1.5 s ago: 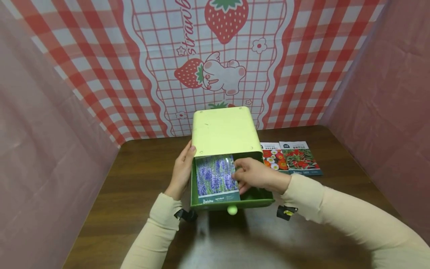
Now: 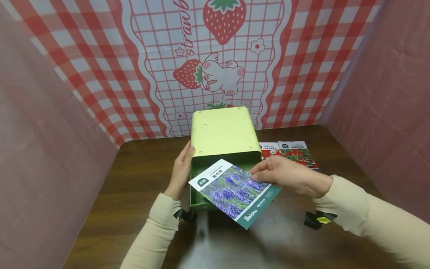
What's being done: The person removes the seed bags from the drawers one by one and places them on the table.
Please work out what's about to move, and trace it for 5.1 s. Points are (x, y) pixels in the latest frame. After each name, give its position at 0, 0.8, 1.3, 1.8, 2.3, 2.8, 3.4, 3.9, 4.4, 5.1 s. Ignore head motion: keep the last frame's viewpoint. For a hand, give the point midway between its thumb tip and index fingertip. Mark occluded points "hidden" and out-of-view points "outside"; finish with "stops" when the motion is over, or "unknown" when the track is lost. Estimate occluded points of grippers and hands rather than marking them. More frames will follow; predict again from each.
lavender seed packet: (234, 192) (270, 125) (303, 119) (322, 140) (322, 153) (320, 154) stops
right hand: (252, 177) (296, 125) (329, 122) (349, 142) (347, 152) (345, 153) (338, 159) (338, 160) (327, 138) (288, 137)

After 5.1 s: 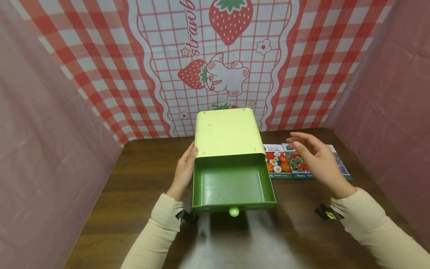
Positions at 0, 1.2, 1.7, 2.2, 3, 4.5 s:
green drawer with round knob: (232, 185) (232, 185) (232, 185) (233, 185) (232, 177) (229, 159)
right hand: (294, 139) (243, 232) (237, 223) (234, 214) (233, 197) (230, 163)

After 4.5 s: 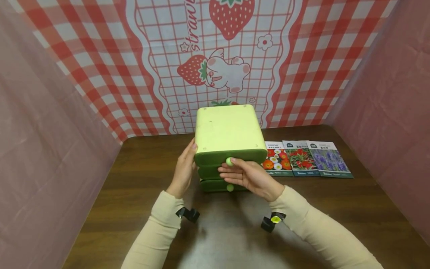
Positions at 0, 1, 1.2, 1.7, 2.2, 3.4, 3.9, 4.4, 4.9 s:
green drawer with round knob: (215, 173) (215, 173) (229, 172) (230, 174) (231, 178) (233, 195) (233, 196) stops
right hand: (230, 161) (233, 177) (233, 174) (231, 176) (232, 184) (235, 218) (236, 219) (236, 222) (240, 228)

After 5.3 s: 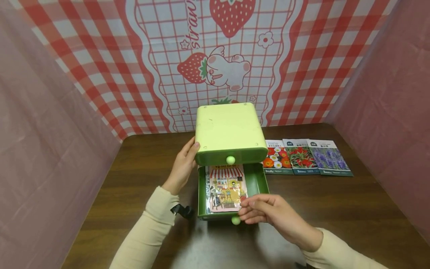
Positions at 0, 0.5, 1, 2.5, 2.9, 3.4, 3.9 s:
right hand: (247, 203) (242, 179) (233, 181) (235, 179) (241, 175) (237, 189) (239, 185)

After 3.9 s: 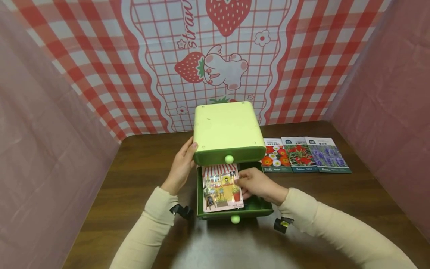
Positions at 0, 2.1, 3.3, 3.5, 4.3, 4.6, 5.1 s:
pink illustrated seed packet: (222, 185) hidden (288, 194) (288, 195) (284, 185) stops

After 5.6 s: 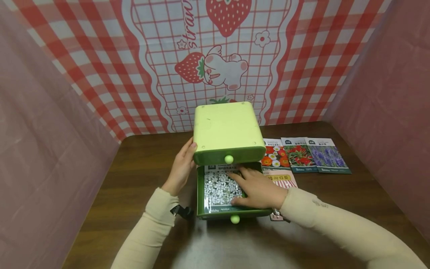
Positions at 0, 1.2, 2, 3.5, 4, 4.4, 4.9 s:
white flower seed packet: (224, 188) (221, 188) (221, 188) (220, 189) (220, 188) (223, 186) (233, 185)
right hand: (233, 186) (230, 184) (230, 180) (240, 180) (238, 188) (241, 183) (252, 179)

